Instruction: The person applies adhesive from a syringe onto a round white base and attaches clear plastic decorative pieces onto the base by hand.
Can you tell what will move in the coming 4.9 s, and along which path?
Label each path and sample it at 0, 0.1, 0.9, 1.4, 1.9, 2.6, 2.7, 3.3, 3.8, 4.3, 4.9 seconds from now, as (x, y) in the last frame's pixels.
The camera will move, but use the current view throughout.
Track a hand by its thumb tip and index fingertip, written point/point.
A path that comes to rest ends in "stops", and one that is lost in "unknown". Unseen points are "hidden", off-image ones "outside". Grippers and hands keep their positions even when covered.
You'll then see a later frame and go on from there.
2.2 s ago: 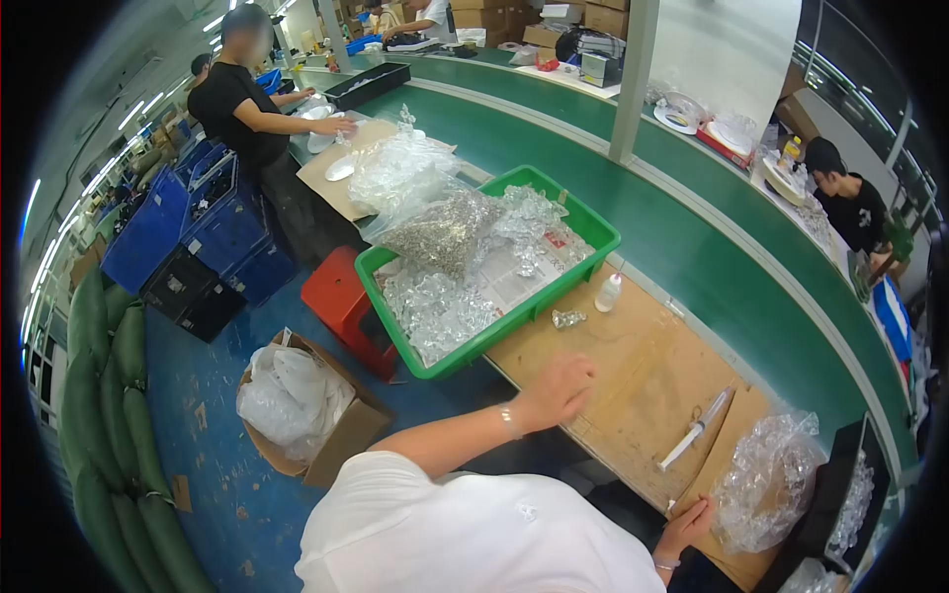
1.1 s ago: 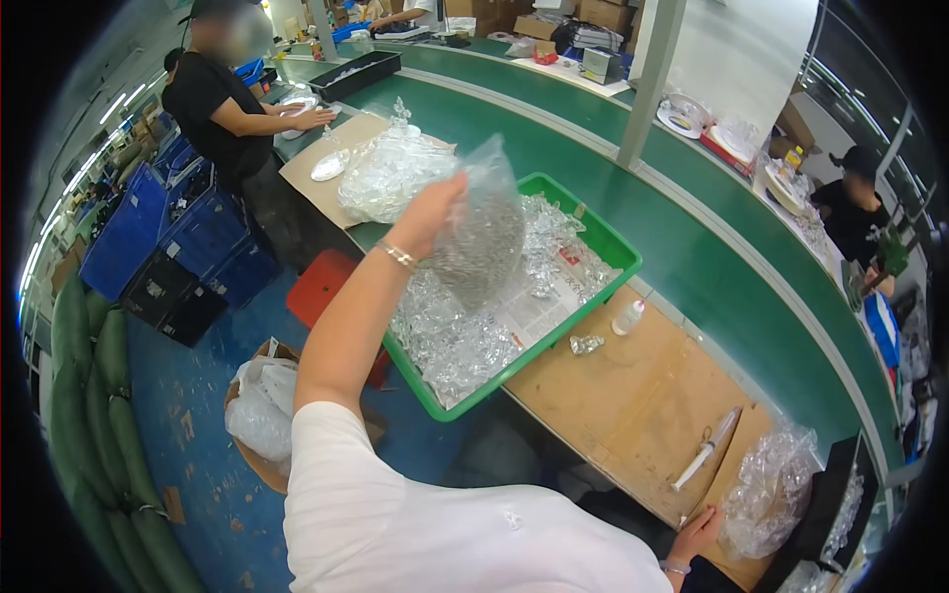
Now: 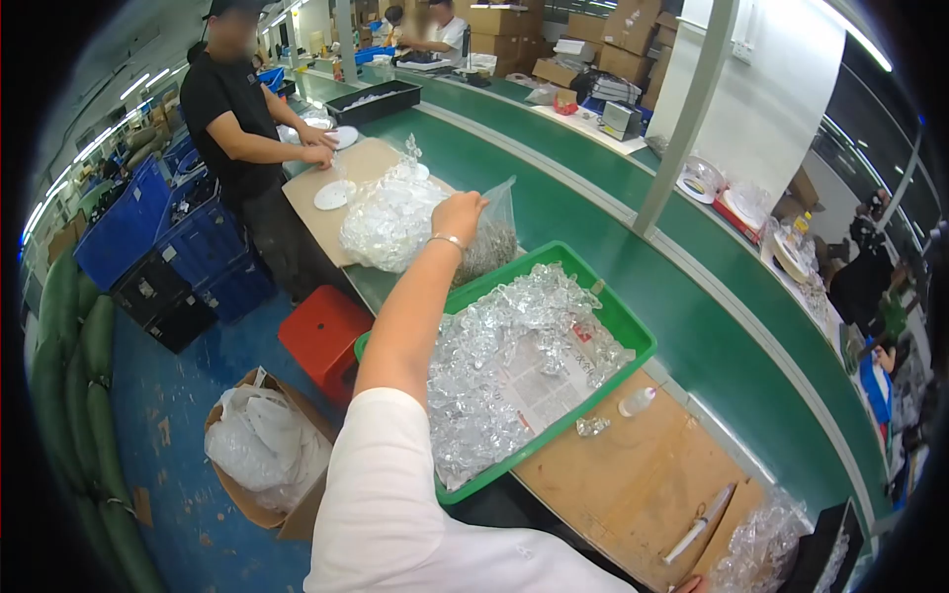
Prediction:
clear bag of small metal parts: (488, 237) (489, 241) (453, 242) stops
left hand: (487, 202)/(475, 210) (484, 212)/(476, 218) (463, 302)/(441, 304) (456, 315)/(430, 314) (602, 459)/(613, 449) (602, 435)/(603, 424) (607, 454)/(611, 440) (524, 345)/(496, 297) (526, 379)/(526, 341) (485, 421)/(493, 348) (469, 443)/(496, 381)

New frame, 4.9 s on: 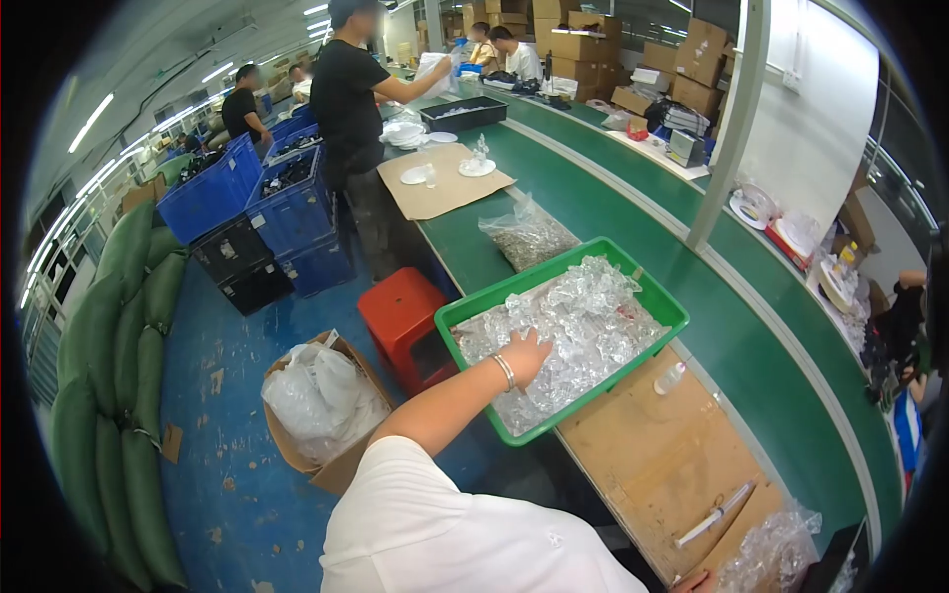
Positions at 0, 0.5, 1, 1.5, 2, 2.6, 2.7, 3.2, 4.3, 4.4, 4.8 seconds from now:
left hand: (518, 395)/(550, 345) (567, 364)/(589, 350) (597, 382)/(615, 366) (589, 366)/(600, 351) (577, 391)/(606, 362) (570, 394)/(604, 361) (561, 400)/(603, 362) (568, 387)/(599, 371) (581, 364)/(600, 353) stops

